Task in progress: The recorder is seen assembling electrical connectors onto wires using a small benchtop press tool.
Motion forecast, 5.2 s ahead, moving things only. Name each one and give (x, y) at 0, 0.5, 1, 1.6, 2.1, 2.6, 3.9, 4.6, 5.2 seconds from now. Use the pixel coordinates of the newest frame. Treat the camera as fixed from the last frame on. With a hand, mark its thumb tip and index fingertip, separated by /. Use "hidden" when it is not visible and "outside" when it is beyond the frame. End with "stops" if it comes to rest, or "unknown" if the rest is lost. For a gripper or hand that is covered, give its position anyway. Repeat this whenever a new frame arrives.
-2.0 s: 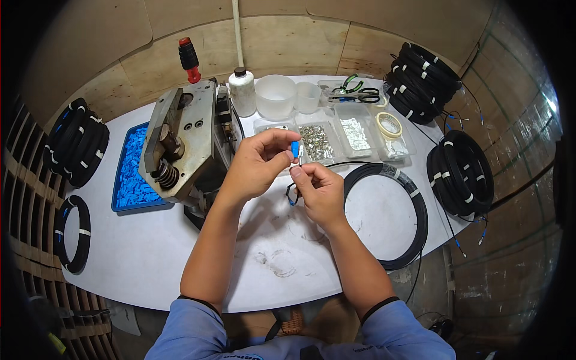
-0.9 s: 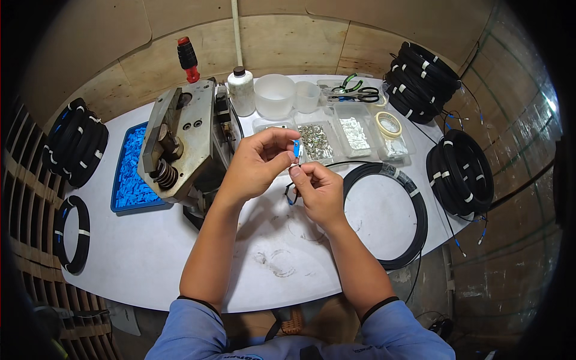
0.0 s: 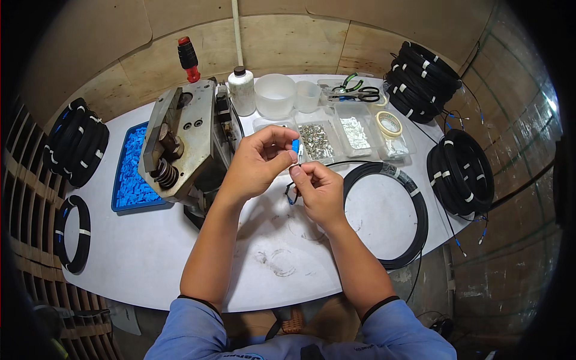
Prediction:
right hand: (293, 170)/(292, 175) (293, 170)/(293, 176) (293, 170)/(293, 177) (293, 171)/(291, 178) (291, 172)/(291, 177) (291, 173)/(290, 178) (288, 173)/(292, 189) (293, 170)/(295, 173) unknown

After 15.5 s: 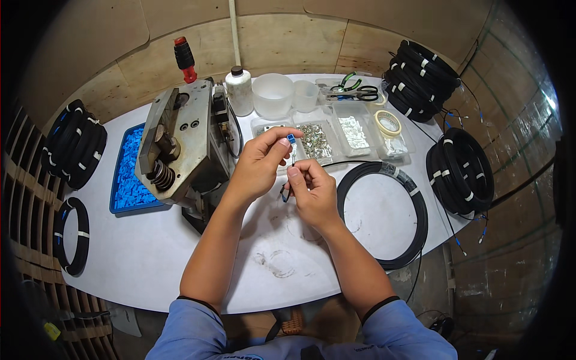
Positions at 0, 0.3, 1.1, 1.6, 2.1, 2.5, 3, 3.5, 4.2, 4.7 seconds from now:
left hand: (288, 142)/(300, 137) (291, 143)/(300, 138) (291, 143)/(295, 138) (293, 143)/(295, 138) (290, 143)/(293, 135) (286, 140)/(290, 131) (287, 142)/(290, 132) stops

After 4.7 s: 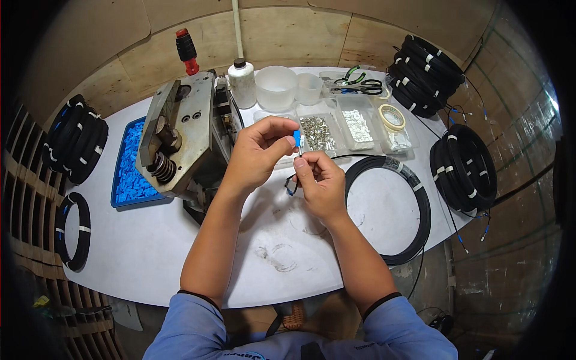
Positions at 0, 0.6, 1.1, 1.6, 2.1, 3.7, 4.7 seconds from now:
small blue connector housing: (297, 139) (298, 138) (287, 153) (279, 158) stops
black cable with white connector tip: (301, 155) (301, 153) (291, 166) (285, 171) stops
left hand: (293, 141)/(296, 128) (294, 140)/(299, 128) (283, 156)/(286, 145) (274, 161)/(276, 148) stops
right hand: (297, 161)/(297, 165) (298, 159)/(297, 163) (289, 171)/(293, 179) (284, 178)/(286, 185) stops

